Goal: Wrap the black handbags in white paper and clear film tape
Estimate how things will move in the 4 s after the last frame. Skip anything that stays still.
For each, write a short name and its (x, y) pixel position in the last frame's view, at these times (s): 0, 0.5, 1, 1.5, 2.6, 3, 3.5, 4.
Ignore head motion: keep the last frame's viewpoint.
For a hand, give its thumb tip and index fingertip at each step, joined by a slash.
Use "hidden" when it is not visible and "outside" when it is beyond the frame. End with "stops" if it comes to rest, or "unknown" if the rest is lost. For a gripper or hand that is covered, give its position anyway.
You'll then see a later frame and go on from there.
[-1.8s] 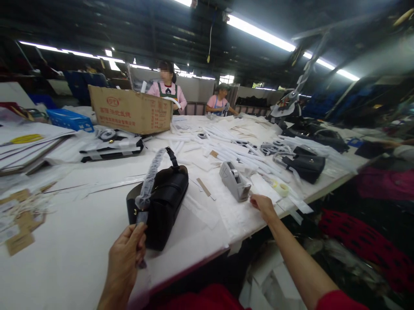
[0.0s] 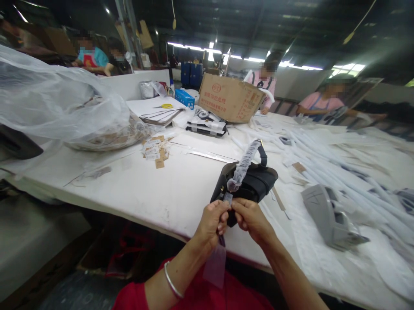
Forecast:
black handbag: (246, 188) (245, 186) (246, 186) (246, 185) (245, 185) (244, 186) (245, 184) (248, 178)
thin white paper sleeve: (221, 237) (227, 207) (227, 203) (227, 207) (220, 225) (217, 219) (220, 213) (224, 198)
left hand: (230, 201)/(225, 209) (228, 201)/(226, 211) (229, 204)/(226, 211) (230, 205)/(226, 213) (233, 190)/(235, 196) (217, 200)/(223, 210) (216, 237)/(215, 249) (204, 201)/(206, 198)
right hand: (228, 202)/(231, 209) (238, 195)/(222, 202) (229, 200)/(230, 210) (233, 195)/(232, 207) (239, 203)/(232, 210) (240, 205)/(238, 211) (235, 176)/(233, 187) (242, 177)/(239, 191)

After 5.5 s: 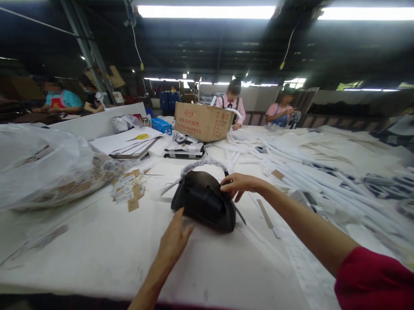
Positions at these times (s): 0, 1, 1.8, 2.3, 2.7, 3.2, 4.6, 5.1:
black handbag: (204, 201) (209, 219) (205, 211) (205, 211) (205, 211) (204, 210) (202, 213) (204, 207)
thin white paper sleeve: hidden (258, 233) (236, 289) outside (197, 302) (175, 304) (186, 303) (200, 246)
left hand: (190, 223)/(183, 206) (202, 261)/(184, 229) (230, 296)/(221, 270) (215, 294)/(209, 292) (199, 284)/(197, 294) (176, 289)/(178, 293) (189, 284)/(193, 282) (199, 226)/(198, 232)
right hand: (222, 190)/(220, 188) (258, 223)/(260, 226) (232, 274)/(234, 260) (213, 276)/(218, 280) (216, 255)/(217, 260) (203, 252)/(208, 248) (198, 257)/(203, 262) (221, 241)/(214, 244)

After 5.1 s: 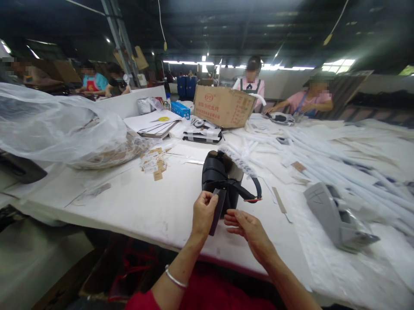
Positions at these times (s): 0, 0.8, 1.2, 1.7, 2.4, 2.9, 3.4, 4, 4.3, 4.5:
thin white paper sleeve: (216, 212) (213, 215) (216, 200) (215, 209) (217, 214) (222, 202) (221, 195) (220, 201) stops
piece of clear tape: hidden hidden hidden hidden hidden hidden hidden (371, 248) (258, 217) (225, 200)
left hand: (217, 195)/(215, 201) (212, 196)/(210, 202) (214, 205)/(218, 192) (212, 217)/(213, 211) (225, 192)/(224, 200) (230, 194)/(222, 199) (229, 196)/(220, 198) (227, 195)/(221, 198) (224, 195)/(222, 203) (224, 196)/(220, 206)
right hand: (236, 210)/(228, 213) (215, 189)/(217, 199) (219, 187)/(219, 198) (220, 187)/(229, 197) (222, 187)/(228, 197) (261, 193)/(258, 200) (360, 218)/(362, 224) (370, 248)/(378, 260) (263, 217)/(264, 221) (229, 202)/(233, 209)

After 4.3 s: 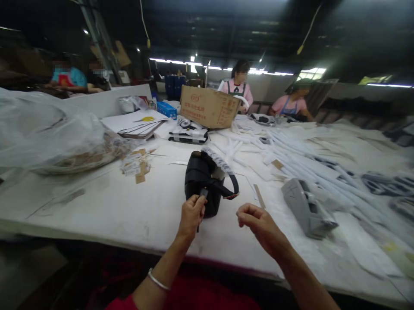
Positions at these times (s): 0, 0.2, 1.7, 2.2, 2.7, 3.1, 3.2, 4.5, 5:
black handbag: (204, 181) (201, 179) (199, 181) (199, 178) (201, 180) (201, 180) (202, 179) (204, 187) (199, 190)
thin white paper sleeve: (202, 202) (200, 203) (198, 224) (197, 205) (195, 216) (198, 213) (199, 211) (154, 211) (154, 211)
piece of clear tape: (236, 214) (205, 200) (202, 202) (199, 199) (202, 199) (204, 204) (202, 203) hidden hidden
left hand: (205, 195)/(204, 203) (204, 196)/(202, 207) (204, 202)/(206, 211) (202, 205)/(203, 214) (201, 201)/(202, 209) (202, 203)/(204, 210) (202, 203)/(203, 212) (177, 213)/(174, 197) (184, 185)/(180, 174)
right hand: (240, 215)/(241, 218) (208, 202)/(212, 209) (206, 199)/(211, 206) (200, 204)/(193, 194) (209, 203)/(197, 201) (211, 201)/(210, 209) (206, 200)/(206, 209) (222, 171)/(220, 170) (209, 173)/(209, 169)

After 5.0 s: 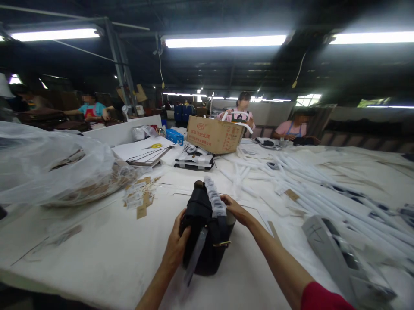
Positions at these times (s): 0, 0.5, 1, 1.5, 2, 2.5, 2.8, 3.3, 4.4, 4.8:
black handbag: (206, 230) (201, 223) (198, 226) (201, 237) (204, 224) (211, 259) (214, 258) (211, 255) (213, 256) (214, 255)
left hand: (189, 223)/(185, 209) (184, 207)/(183, 195) (186, 206)/(189, 196) (179, 200)/(185, 201) (190, 239)/(197, 230) (208, 291)/(206, 271) (222, 294)/(215, 260) (219, 285)/(211, 252) (213, 257)/(208, 252) (217, 253)/(214, 253)
right hand: (217, 207)/(216, 202) (224, 197)/(222, 195) (224, 191)/(219, 200) (268, 283)/(266, 283) (214, 246)/(211, 230) (229, 294)/(223, 275) (219, 225)/(215, 217) (221, 298)/(218, 259) (234, 277)/(216, 262) (235, 277)/(217, 260)

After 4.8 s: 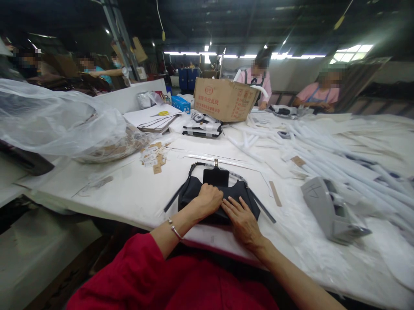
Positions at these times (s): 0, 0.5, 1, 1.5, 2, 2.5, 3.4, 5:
left hand: (220, 198)/(218, 199) (221, 198)/(218, 199) (219, 209)/(218, 210) (219, 163)/(217, 159) (214, 168)/(216, 170) (216, 176)/(215, 172) (216, 181)/(215, 164) (219, 180)/(220, 181)
right hand: (234, 214)/(220, 203) (234, 214)/(221, 205) (225, 225)/(220, 208) (226, 223)/(219, 208) (225, 221)/(218, 207) (224, 223)/(219, 208) (221, 177)/(220, 180) (218, 176)/(221, 180)

